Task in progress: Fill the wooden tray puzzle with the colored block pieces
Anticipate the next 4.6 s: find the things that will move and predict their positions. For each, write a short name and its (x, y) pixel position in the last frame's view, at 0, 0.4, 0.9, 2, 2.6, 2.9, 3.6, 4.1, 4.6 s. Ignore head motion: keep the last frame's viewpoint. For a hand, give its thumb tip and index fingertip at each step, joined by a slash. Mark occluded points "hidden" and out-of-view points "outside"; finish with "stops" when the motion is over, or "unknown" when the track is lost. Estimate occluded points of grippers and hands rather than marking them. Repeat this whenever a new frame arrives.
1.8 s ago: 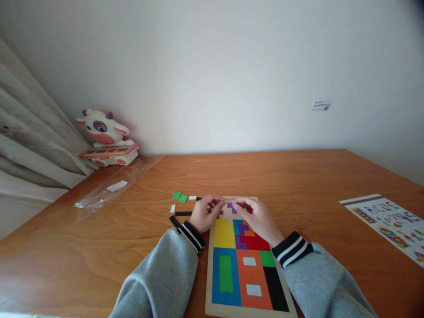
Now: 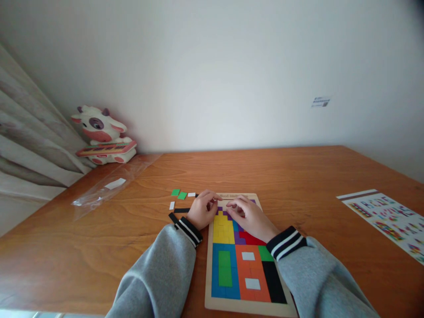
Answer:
green square piece: (182, 195) (185, 196) hidden (193, 200) (221, 202) stops
left hand: (215, 202)/(221, 201) (186, 195)/(188, 195) (182, 193)/(185, 186) (195, 197)/(199, 195) (219, 208)/(225, 206) (225, 212)/(227, 207) (213, 206)/(216, 204) (189, 218)/(189, 203) (182, 212)/(186, 206)
right hand: (229, 209)/(227, 209) (234, 203)/(231, 202) (249, 189)/(248, 187) (252, 188)/(251, 187) (249, 189)/(247, 189) (248, 190)/(247, 190) (250, 190)/(248, 189) stops

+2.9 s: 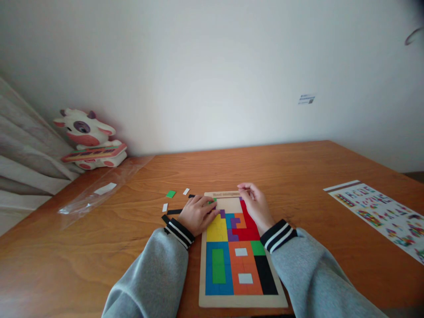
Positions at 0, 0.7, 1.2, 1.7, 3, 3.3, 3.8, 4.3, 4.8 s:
black bar piece: (174, 212) (174, 212) (174, 212) (175, 213) (230, 202) (228, 204) (230, 208) (233, 212) (232, 212)
left hand: (217, 211)/(219, 205) (206, 206)/(209, 203) (182, 220)/(182, 204) (175, 213)/(179, 208) (213, 199)/(222, 197) (213, 207)/(226, 204) (214, 210)/(227, 209) (215, 212)/(228, 213) (211, 205)/(220, 203)
right hand: (239, 187)/(238, 187) (241, 187)/(240, 187) (243, 186)/(243, 185) (242, 186)/(242, 186) (236, 199)/(233, 200) (236, 201)/(232, 201) (235, 204)/(235, 205) (236, 197)/(237, 208) (237, 196)/(236, 202)

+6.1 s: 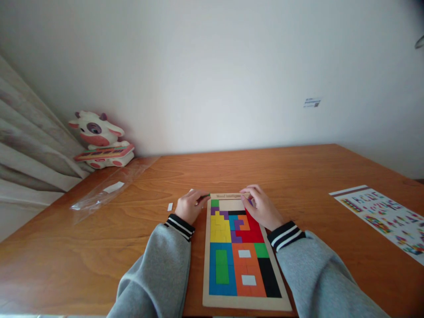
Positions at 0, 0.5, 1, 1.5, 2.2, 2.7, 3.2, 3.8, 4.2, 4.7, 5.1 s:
green square piece: (203, 200) (225, 207) stops
black bar piece: (198, 197) (198, 197) (198, 197) (198, 197) (201, 198) (209, 197) (235, 197) (233, 209) stops
black bar piece: (174, 218) (174, 218) (174, 218) (174, 218) (174, 218) (174, 218) (174, 218) (174, 218) (174, 218) (178, 220) (190, 215)
left hand: (208, 197)/(208, 196) (224, 203)/(227, 203) (221, 213)/(234, 206) (218, 215)/(230, 211) (196, 199)/(201, 196) (207, 199)/(210, 197) (222, 206)/(225, 200) (224, 214)/(230, 211) (224, 214)/(229, 211) (174, 219)/(182, 213) (187, 217)/(189, 208)
right hand: (243, 197)/(240, 194) (238, 202)/(234, 199) (238, 202)/(234, 200) (239, 201)/(235, 200) (241, 200)/(237, 199) (239, 200)/(236, 196) (238, 200)/(235, 198) (236, 206)/(234, 207) (236, 202)/(235, 205) (243, 197)/(239, 197) (244, 195)/(241, 193)

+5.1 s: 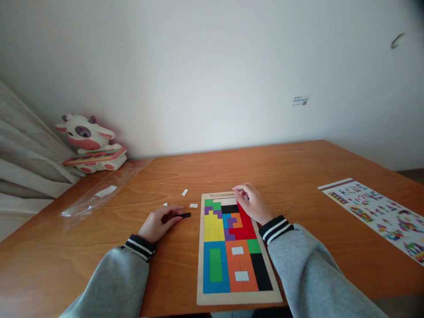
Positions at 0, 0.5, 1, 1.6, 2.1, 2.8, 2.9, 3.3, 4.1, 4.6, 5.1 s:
black bar piece: (184, 216) (214, 197) (228, 197) (227, 203) stops
small white rectangular piece: (193, 205) (193, 205) (193, 205) (193, 205) (194, 204) (195, 203) (198, 203) (222, 197) (219, 199) stops
small white rectangular piece: (185, 193) (185, 193) (185, 193) (185, 193) (185, 193) (185, 193) (185, 193) (185, 193) (185, 193) (184, 192) (193, 194)
left hand: (180, 218)/(183, 209) (212, 199)/(207, 196) (217, 201)/(220, 198) (220, 206)/(224, 205) (209, 201)/(213, 199) (194, 205)/(196, 202) (196, 204)/(196, 200) (218, 200)/(218, 197) (212, 198)/(218, 196) (189, 192)/(187, 186) (195, 194)/(192, 190)
right hand: (236, 192)/(233, 191) (230, 198)/(226, 195) (232, 196)/(230, 197) (231, 200)/(230, 200) (232, 197)/(230, 199) (235, 192)/(232, 190) (235, 192)/(232, 190) (226, 200)/(223, 197) (232, 196)/(230, 198) (234, 193)/(232, 193) (235, 193)/(233, 193)

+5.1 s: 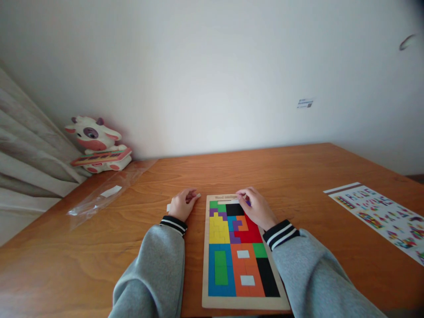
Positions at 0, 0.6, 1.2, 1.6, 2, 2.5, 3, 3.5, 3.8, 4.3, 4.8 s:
small white rectangular piece: (197, 195) (229, 200) (230, 200) (230, 200) hidden hidden hidden hidden hidden hidden hidden
small white rectangular piece: (168, 208) (168, 208) hidden hidden hidden (223, 197) (223, 202) (227, 200) (230, 198) (232, 202) (232, 202)
left hand: (198, 195)/(196, 192) (219, 199)/(219, 196) (176, 202)/(181, 197) (187, 201)/(195, 192) (208, 200)/(215, 198) (212, 205)/(223, 199) (223, 206)/(223, 199) (226, 210)/(230, 207) (230, 213)/(229, 199) (229, 215)/(231, 208) (229, 214)/(231, 208)
right hand: (239, 195)/(237, 196) (238, 196)/(237, 196) (239, 195)/(237, 196) (240, 195)/(235, 191) (234, 201)/(228, 195) (233, 201)/(226, 195) (229, 207)/(224, 201) (227, 207)/(226, 209) (233, 202)/(229, 202) (237, 198)/(234, 199) (237, 198)/(236, 197)

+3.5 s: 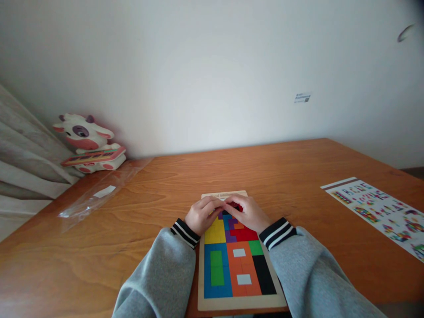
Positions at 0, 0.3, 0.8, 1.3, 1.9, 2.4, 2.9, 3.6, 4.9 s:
wooden puzzle tray: (236, 246) (236, 246) (236, 246) (236, 246) (236, 246) (235, 243) (236, 229) (229, 228) (221, 207)
left hand: (222, 209)/(226, 205) (227, 212)/(225, 198) (225, 213)/(228, 206) (225, 213)/(228, 206) (224, 215)/(224, 203) (222, 211)/(219, 201) (217, 206)/(217, 200) (211, 201)/(213, 196) (198, 215)/(195, 196)
right hand: (223, 205)/(222, 207) (229, 200)/(226, 200) (234, 196)/(231, 197) (234, 196)/(233, 195) (232, 198)/(232, 196) (229, 216)/(231, 193) (233, 201)/(233, 190) (256, 181)/(256, 173) (256, 183)/(240, 186)

